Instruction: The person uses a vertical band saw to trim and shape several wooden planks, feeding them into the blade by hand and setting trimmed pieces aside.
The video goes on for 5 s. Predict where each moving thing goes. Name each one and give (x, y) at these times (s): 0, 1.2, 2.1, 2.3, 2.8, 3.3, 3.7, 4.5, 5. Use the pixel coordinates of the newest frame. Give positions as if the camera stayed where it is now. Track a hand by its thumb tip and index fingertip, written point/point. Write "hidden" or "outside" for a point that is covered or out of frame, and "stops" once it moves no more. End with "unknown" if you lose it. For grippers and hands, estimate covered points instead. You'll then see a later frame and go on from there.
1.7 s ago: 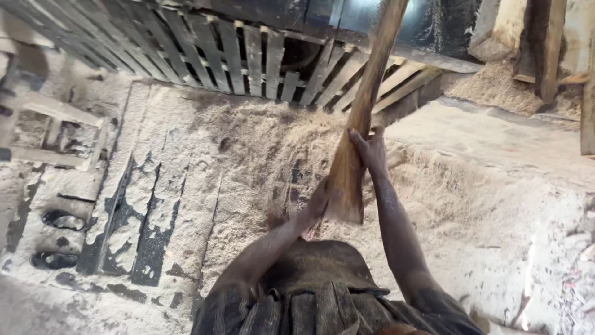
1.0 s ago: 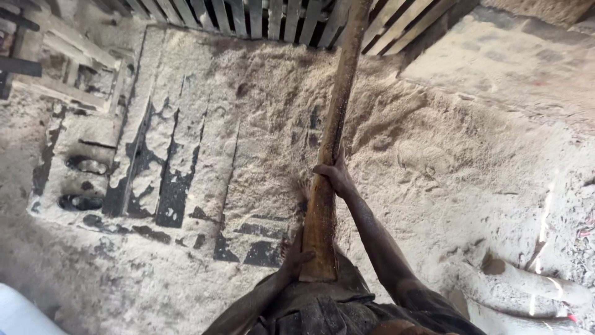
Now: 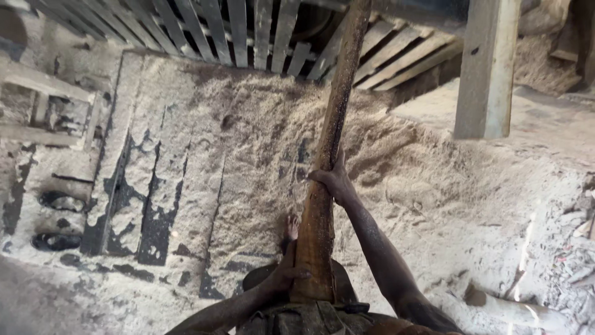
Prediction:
tapered brown wooden plank: (330, 149) (357, 15) outside outside outside outside hidden hidden hidden
long pale plank with orange mark: (488, 67) (488, 67) (488, 67) (488, 67) (488, 67) (481, 12) (415, 38) (323, 168) (320, 187)
left hand: (306, 275)/(308, 240) (326, 157)/(334, 132) (353, 50)/(345, 34) (354, 35)/(343, 2) outside outside (411, 68)/(393, 62) (299, 271)/(297, 240) (304, 295)/(301, 260)
right hand: (308, 177)/(342, 141) (334, 52)/(360, 27) (366, 54)/(380, 42) (375, 9)/(382, 9) outside (465, 14)/outside (410, 20)/outside (316, 196)/(322, 180) (314, 209)/(325, 188)

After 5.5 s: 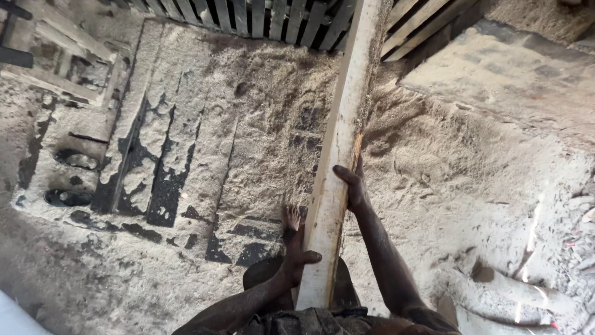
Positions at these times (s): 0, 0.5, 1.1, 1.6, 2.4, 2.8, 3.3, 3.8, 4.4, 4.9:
long pale plank with orange mark: (341, 154) (335, 115) (348, 66) (362, 37) outside outside outside outside outside outside
left hand: (318, 260)/(317, 220) (307, 234)/(309, 201) (313, 197)/(316, 172) (323, 175)/(324, 151) (347, 107)/(349, 84) (361, 71)/(362, 53) (374, 21)/(375, 1) outside outside outside
right hand: (336, 171)/(349, 151) (329, 148)/(349, 127) (337, 114)/(353, 98) (337, 84)/(383, 59) outside outside outside (397, 28)/outside outside outside

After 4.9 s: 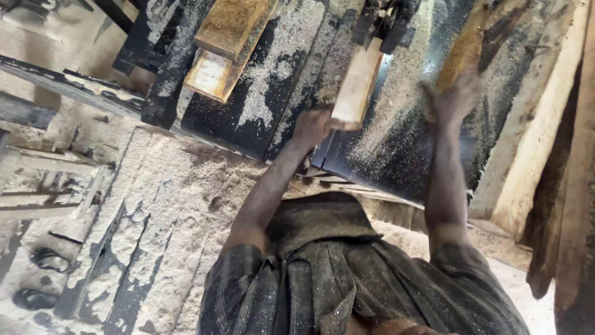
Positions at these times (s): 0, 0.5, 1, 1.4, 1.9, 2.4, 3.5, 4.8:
tapered brown wooden plank: (462, 58) (396, 114) (333, 163) (358, 88) (369, 78) hidden hidden hidden
long pale plank with orange mark: (357, 84) (376, 44) (376, 44) (376, 44) (376, 44) (436, 161) outside outside
left hand: (339, 117)/(333, 109) (361, 200)/(357, 171) (304, 240)/(301, 224) (340, 127)/(338, 122) (352, 102)/(346, 100) (320, 253)/(313, 224) outside outside
right hand: (419, 92)/(453, 76) (370, 169)/(397, 162) (304, 229)/(335, 208) (364, 111)/(365, 107) (400, 124)/(433, 106) (400, 206)/(444, 191) outside outside

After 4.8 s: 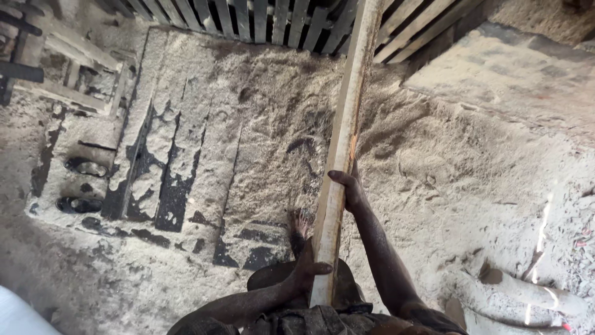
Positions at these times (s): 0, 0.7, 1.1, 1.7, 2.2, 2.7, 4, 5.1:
long pale plank with orange mark: (344, 149) (348, 109) (351, 92) (361, 45) outside outside (364, 3) outside
left hand: (328, 268)/(324, 241) (328, 236)/(323, 207) (327, 219)/(325, 195) (332, 181)/(329, 156) (338, 135)/(344, 117) (335, 117)/(343, 102) (362, 65)/(346, 7) (432, 18)/outside
right hand: (332, 174)/(343, 156) (329, 140)/(362, 121) (330, 126)/(367, 95) (337, 89)/(374, 55) (347, 36)/(386, 5) (326, 60)/(379, 22) outside outside

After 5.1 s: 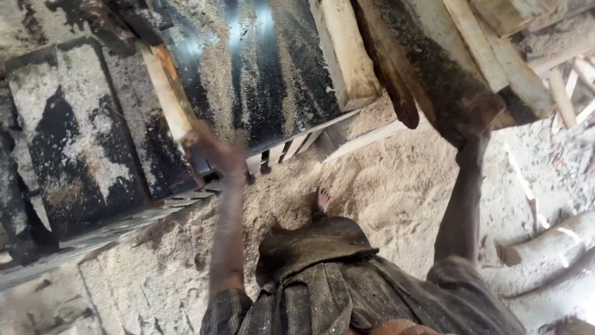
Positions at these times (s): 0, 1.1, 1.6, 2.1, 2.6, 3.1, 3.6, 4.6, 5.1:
long pale plank with orange mark: (169, 91) hidden hidden (311, 82) stops
rough bark-covered slab: (432, 70) (291, 187) (280, 282) (260, 295) (270, 306) (267, 299) (247, 269) (201, 188) (192, 169)
left hand: (260, 133)/(228, 117) (316, 264)/(303, 246) outside outside outside outside outside (250, 292)/(243, 266) (249, 260)/(203, 238)
right hand: (458, 129)/(469, 111) (277, 200)/(288, 161) (287, 330)/(291, 278) outside/(266, 279) outside/(281, 290) outside/(278, 288) (246, 320)/(255, 263) (189, 233)/(205, 183) (182, 201)/(199, 158)

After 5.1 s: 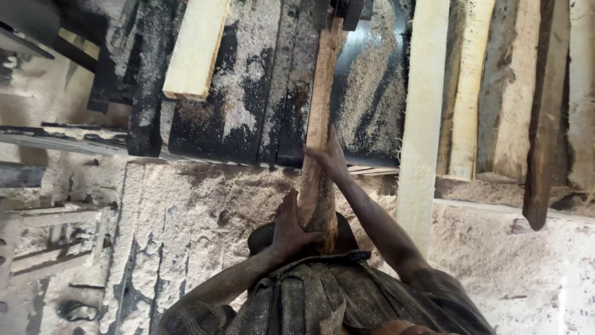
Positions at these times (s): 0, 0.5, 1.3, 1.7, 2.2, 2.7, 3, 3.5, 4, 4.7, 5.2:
long pale plank with orange mark: (423, 126) (423, 126) (410, 125) (357, 149) (314, 231) (305, 257) (306, 253) (303, 243) (300, 181) (297, 128) (301, 102)
rough bark-covered slab: (320, 130) (315, 108) (326, 60) hidden hidden hidden hidden hidden (369, 95) stops
left hand: (323, 233)/(292, 191) (321, 186)/(290, 144) (331, 86)/(310, 64) (346, 222)/(351, 211) outside outside outside outside (292, 328)/(288, 286) (288, 243)/(291, 212) (299, 193)/(270, 142)
right hand: (305, 151)/(331, 125) (303, 167)/(334, 133) (397, 171)/(416, 162) (345, 211)/(362, 200) (285, 299)/(295, 281) outside/(304, 308) outside/(303, 292) (277, 322)/(298, 271) (270, 239)/(291, 197) (253, 208)/(288, 169) (269, 146)/(296, 120)

